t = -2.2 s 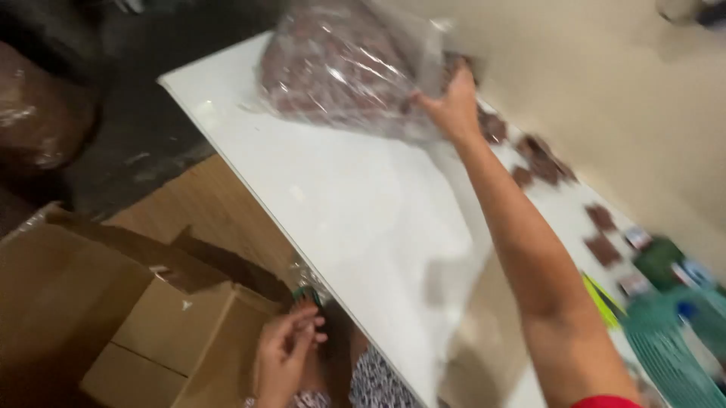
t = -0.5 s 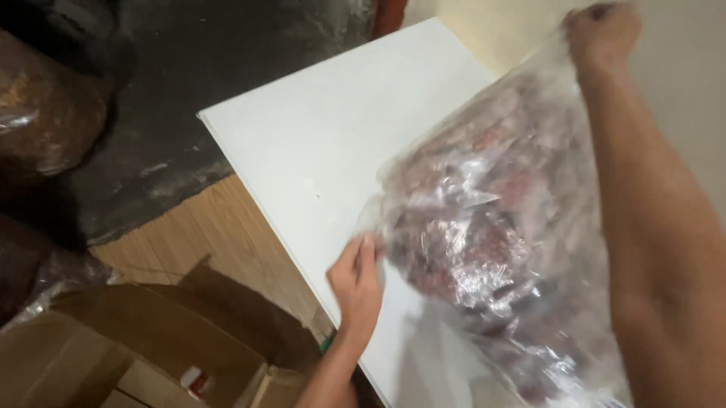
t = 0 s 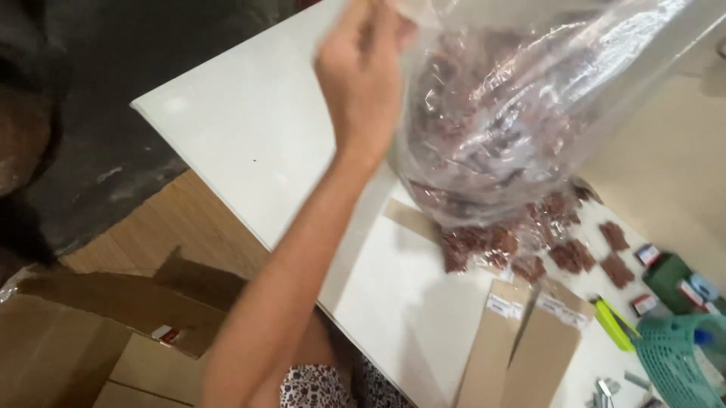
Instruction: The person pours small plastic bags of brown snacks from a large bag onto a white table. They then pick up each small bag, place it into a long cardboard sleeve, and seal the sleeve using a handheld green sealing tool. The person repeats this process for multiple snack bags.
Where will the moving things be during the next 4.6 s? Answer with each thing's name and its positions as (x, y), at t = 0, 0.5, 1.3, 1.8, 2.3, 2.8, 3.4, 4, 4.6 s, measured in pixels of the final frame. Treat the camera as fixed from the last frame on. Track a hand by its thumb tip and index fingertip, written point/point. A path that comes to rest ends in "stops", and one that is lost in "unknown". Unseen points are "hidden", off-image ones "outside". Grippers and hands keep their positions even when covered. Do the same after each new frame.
large clear plastic bag of snack packets: (510, 113) (527, 132) (546, 127) (510, 120) (529, 190) stops
long labeled cardboard strip: (414, 221) (414, 221) (416, 256) (518, 315) (468, 380) outside outside outside outside
stack of labeled cardboard strips: (524, 351) (524, 351) (524, 351) (524, 351) (524, 351) (526, 362) (564, 384) outside outside
left hand: (388, 1)/(405, 32) (435, 61)/(361, 19) (453, 106)/(452, 135) (450, 81)/(409, 67) (440, 403)/(450, 390) outside/(473, 406) outside outside outside

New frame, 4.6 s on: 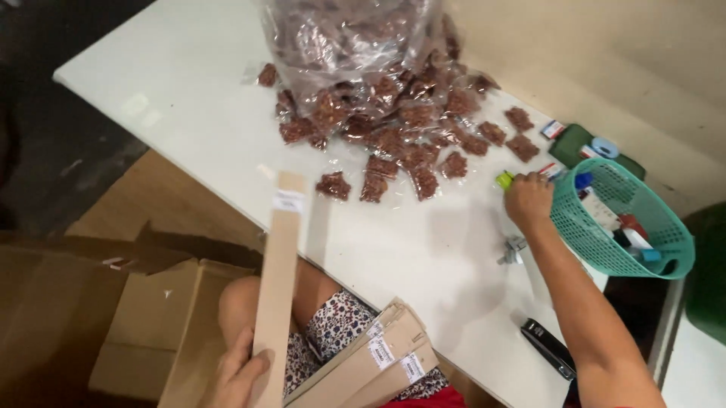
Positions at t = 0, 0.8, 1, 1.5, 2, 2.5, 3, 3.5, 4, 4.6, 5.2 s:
long labeled cardboard strip: (279, 289) (284, 115) (333, 111) (342, 126) (394, 117) (377, 120) (308, 115) (255, 139) (317, 126) (362, 117) (339, 160)
lime green stapler: (507, 181) (410, 199) (413, 200) (414, 202) (422, 190) (403, 191) (364, 171) (380, 190) (388, 194) (393, 180) (450, 182)
small packet of brown snacks: hidden (396, 207) (378, 242) (384, 240) (391, 234) (385, 233) (344, 225) (310, 226) hidden hidden hidden
small packet of brown snacks: hidden hidden hidden hidden hidden hidden hidden (353, 209) (360, 236) (384, 236) (380, 255)
left hand: (264, 350)/(257, 320) (313, 193)/(314, 190) (347, 190)/(349, 188) (371, 220)/(367, 216) (379, 228)/(383, 224) (373, 222)/(376, 219) (338, 223)/(336, 219) (292, 214)/(292, 206) (350, 216)/(350, 213) (373, 221)/(379, 217) (359, 229)/(354, 222)
right hand: (513, 190)/(520, 179) (390, 207)/(394, 200) (381, 213)/(387, 206) (383, 213)/(392, 199) (433, 150)/(414, 170) (410, 155)/(395, 172) (348, 157)/(354, 163) (360, 205)/(358, 196) (365, 207)/(368, 195) (393, 146)/(389, 171) (441, 191)/(453, 183)

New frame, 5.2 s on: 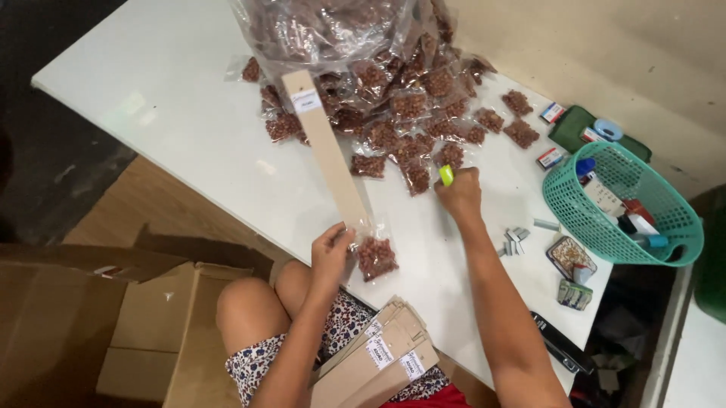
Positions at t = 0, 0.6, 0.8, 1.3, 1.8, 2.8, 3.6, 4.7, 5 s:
long labeled cardboard strip: (329, 159) (339, 147) (341, 151) (379, 145) (330, 174) (338, 168) (337, 182) (332, 183) (364, 184)
lime green stapler: (447, 176) (400, 204) (404, 201) (395, 185) (457, 187) (393, 188) (417, 144) (390, 210) (387, 183)
small packet of brown snacks: (375, 256) (377, 261) (377, 263) (389, 265) (379, 271) (378, 273) (380, 278) (380, 283) (383, 286)
small packet of brown snacks: hidden (370, 236) (372, 240) (385, 245) (369, 248) (373, 257) (373, 262) (374, 270) (380, 274)
small packet of brown snacks: hidden hidden hidden hidden (447, 167) (369, 237) (366, 243) (371, 255) (380, 260)
small packet of brown snacks: hidden hidden hidden hidden hidden hidden (400, 156) (360, 236) (374, 242)
left hand: (352, 231)/(348, 223) (356, 223)/(359, 218) (362, 221)/(365, 221) (372, 230)/(379, 226) (347, 228)/(346, 223) (353, 221)/(359, 222) (347, 225)/(352, 223) (341, 214)/(348, 216) (360, 222)/(366, 222)
right hand: (438, 185)/(450, 176) (376, 211)/(379, 205) (389, 200)/(388, 197) (385, 158)/(386, 180) (465, 197)/(462, 179) (379, 191)/(381, 189) (398, 151)/(412, 146) (368, 217)/(380, 215) (390, 148)/(380, 172)

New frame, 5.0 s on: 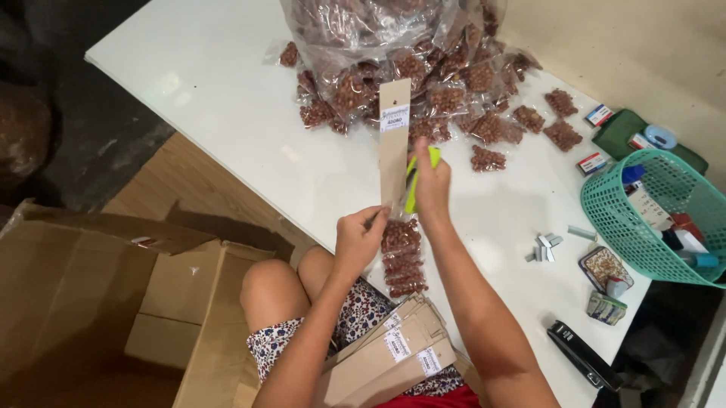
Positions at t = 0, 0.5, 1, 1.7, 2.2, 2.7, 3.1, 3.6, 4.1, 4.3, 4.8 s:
long labeled cardboard strip: (394, 176) (372, 175) (368, 177) (385, 175) (365, 177) (367, 182) (368, 183) (390, 175) (373, 188) (375, 189) (383, 184)
lime green stapler: (417, 176) (421, 162) (426, 183) (409, 164) (459, 142) (439, 186) (417, 178) (411, 146) (518, 149) (500, 151) (416, 154)
small packet of brown snacks: (411, 196) (411, 196) (395, 218) (395, 220) (384, 215) (385, 222) (385, 226) (400, 227) hidden hidden hidden
small packet of brown snacks: hidden hidden hidden hidden hidden (394, 197) (380, 205) (398, 205) (383, 208) (384, 206) (391, 213)
small packet of brown snacks: hidden hidden hidden hidden hidden hidden hidden hidden (508, 130) (481, 147) (388, 195)
left hand: (387, 214)/(392, 214) (374, 205)/(380, 208) (348, 183)/(366, 198) (379, 204)/(385, 202) (363, 200)/(365, 195) (348, 176)/(358, 182) (366, 185)/(369, 186) (382, 187)/(389, 184) (366, 190)/(368, 191) (366, 187)/(367, 184) (370, 176)/(376, 173)
right hand: (424, 140)/(411, 164) (399, 150)/(412, 160) (400, 195)/(405, 190) (408, 126)/(402, 151) (439, 144)/(454, 144) (413, 195)/(416, 188) (394, 178)/(401, 175) (403, 106)/(402, 135) (497, 147)/(526, 155) (481, 155)/(488, 154) (394, 162)/(394, 155)

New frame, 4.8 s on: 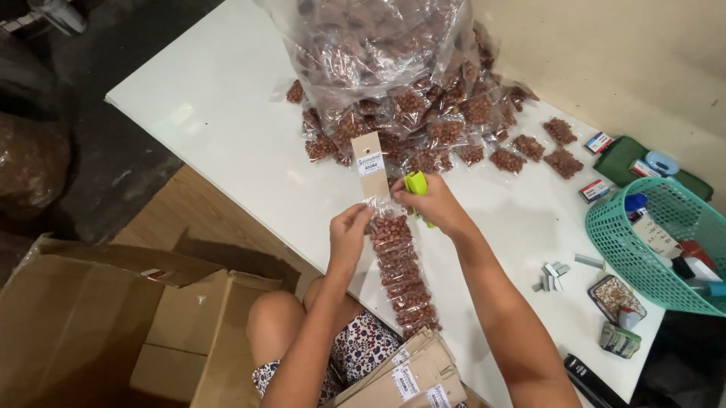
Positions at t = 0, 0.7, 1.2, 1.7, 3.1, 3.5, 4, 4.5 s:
long labeled cardboard strip: (386, 218) (395, 218) (374, 226) (370, 228) (395, 226) (394, 227) (379, 229) (380, 229)
lime green stapler: (416, 188) (413, 167) (475, 143) (457, 229) (414, 165) (406, 160) (471, 188) (406, 194)
small packet of brown snacks: (390, 228) (398, 229) (379, 230) (375, 228) hidden hidden hidden hidden
small packet of brown snacks: hidden hidden (450, 141) (424, 230) (397, 220) (395, 222) (376, 217) hidden
small packet of brown snacks: hidden hidden hidden hidden (462, 180) (462, 180) (452, 209) (373, 207)
left hand: (372, 210)/(379, 206) (381, 214)/(388, 210) (360, 209)/(358, 210) (354, 209)/(353, 208) (375, 204)/(383, 203) (373, 205)/(381, 201) (352, 195)/(351, 191) (355, 191)/(359, 186)
right hand: (395, 197)/(395, 189) (400, 134)/(401, 161) (452, 153)/(479, 140) (459, 244)/(444, 218) (417, 125)/(404, 150) (394, 129)/(396, 156) (454, 203)/(467, 197) (382, 199)/(388, 198)

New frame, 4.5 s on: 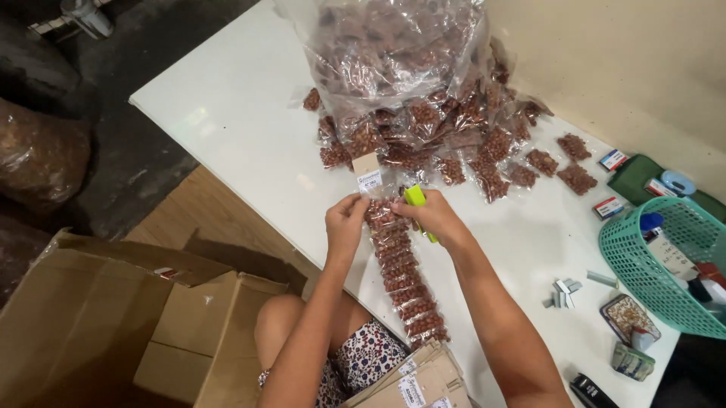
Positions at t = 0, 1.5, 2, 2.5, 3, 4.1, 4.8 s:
long labeled cardboard strip: (390, 238) (38, 388) outside stops
lime green stapler: (417, 204) (486, 286) (488, 302) (488, 298) (450, 188) (439, 252) (451, 227)
long labeled cardboard strip: hidden hidden hidden hidden outside (365, 160) (450, 156)
large open cardboard box: (138, 331) (138, 331) (123, 361) (138, 385) stops
small packet of brown snacks: (385, 215) outside hidden hidden hidden hidden hidden
small packet of brown snacks: (434, 218) (434, 218) (434, 218) (434, 218) (436, 217) (406, 288) (424, 278)
left hand: (367, 200)/(371, 195) outside outside outside outside (378, 237)/(381, 232) (413, 263)/(418, 258)
right hand: (393, 208)/(399, 207) (476, 253)/(472, 268) (476, 269)/(471, 282) (466, 288)/(468, 288) (426, 202)/(452, 199) (406, 266)/(413, 252) (450, 182)/(448, 195)

